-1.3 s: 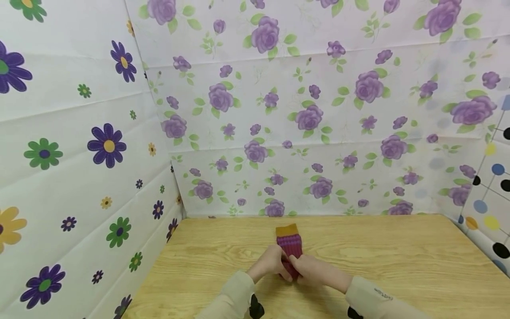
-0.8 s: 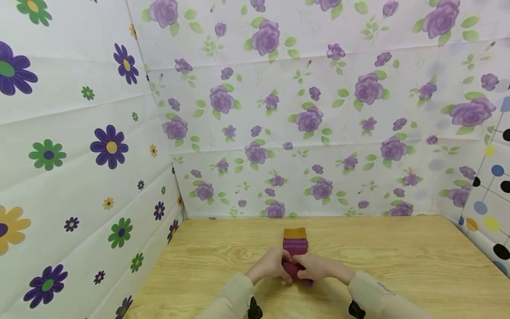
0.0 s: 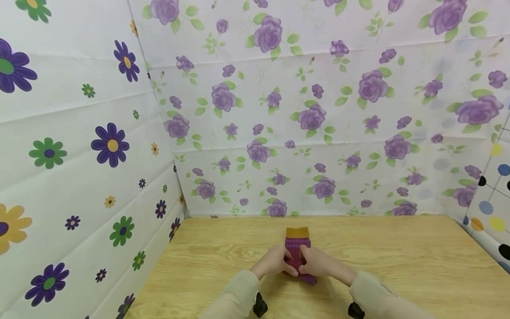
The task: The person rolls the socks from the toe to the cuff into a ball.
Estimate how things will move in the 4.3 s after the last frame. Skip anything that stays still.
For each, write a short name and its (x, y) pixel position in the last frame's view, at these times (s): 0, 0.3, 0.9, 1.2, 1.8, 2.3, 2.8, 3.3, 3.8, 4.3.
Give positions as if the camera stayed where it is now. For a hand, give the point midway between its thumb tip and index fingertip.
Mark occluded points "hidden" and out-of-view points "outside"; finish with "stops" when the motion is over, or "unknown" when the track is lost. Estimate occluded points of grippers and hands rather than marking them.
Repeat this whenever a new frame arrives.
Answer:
left hand: (291, 267) (289, 267) (288, 267) (289, 267) (291, 265) (292, 260) (291, 258) stops

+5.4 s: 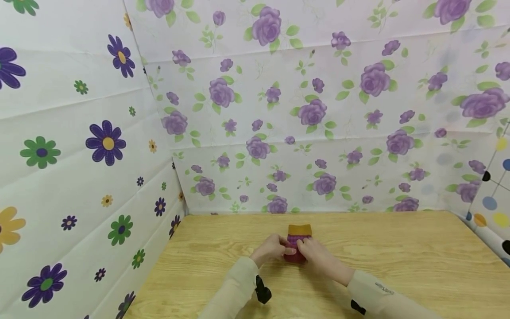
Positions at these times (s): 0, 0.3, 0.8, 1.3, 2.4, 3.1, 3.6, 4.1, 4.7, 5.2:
left hand: (290, 247) (290, 244) (291, 243) (291, 246) (294, 251) (293, 247) (292, 245) (292, 238) (295, 240) (296, 237)
right hand: (299, 249) (300, 250) (299, 247) (300, 248) (300, 249) (301, 250) (299, 247) (301, 243) (303, 240) (306, 237)

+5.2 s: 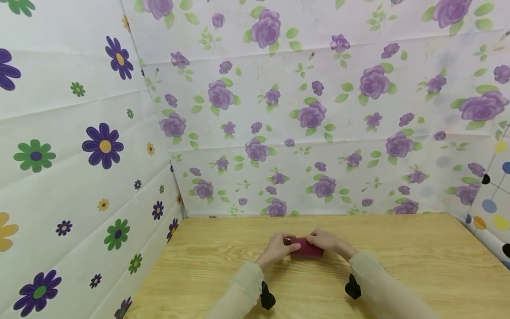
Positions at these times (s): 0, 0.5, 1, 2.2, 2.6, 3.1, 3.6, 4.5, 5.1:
purple and magenta socks with mustard cuffs: (305, 247) (303, 245) (302, 242) (305, 249) (305, 250) (305, 239) (304, 232) (307, 237) (301, 228)
left hand: (295, 240) (292, 238) (291, 235) (299, 250) (298, 251) (300, 233) (297, 222) (305, 229) (299, 222)
right hand: (305, 240) (302, 233) (302, 242) (302, 243) (299, 247) (301, 236) (300, 225) (307, 227) (310, 217)

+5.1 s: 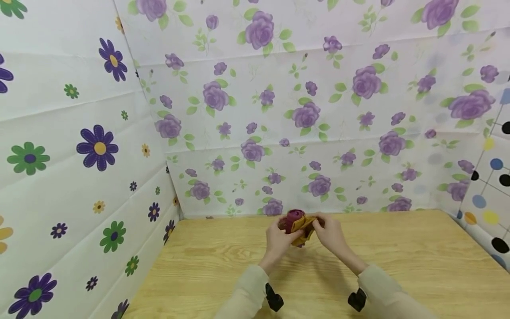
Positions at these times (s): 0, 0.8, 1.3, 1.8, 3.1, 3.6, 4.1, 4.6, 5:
purple and magenta socks with mustard cuffs: (297, 227) (298, 242) (304, 249) (294, 241) (289, 209) (296, 215) stops
left hand: (294, 221) (295, 245) (301, 247) (289, 229) (281, 202) (287, 208) (289, 208) (287, 209) (291, 212)
right hand: (306, 216) (294, 226) (299, 236) (299, 220) (286, 226) (299, 217) (305, 217) stops

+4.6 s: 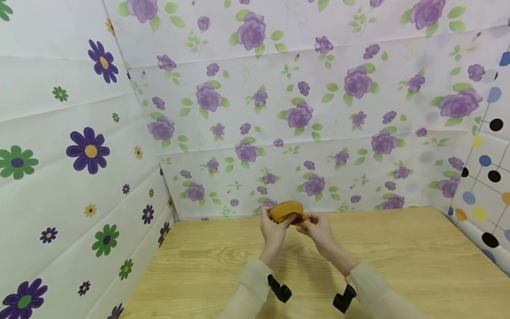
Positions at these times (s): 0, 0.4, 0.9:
purple and magenta socks with mustard cuffs: (287, 213) (290, 214) (296, 225)
left hand: (282, 208) (285, 212) (288, 222)

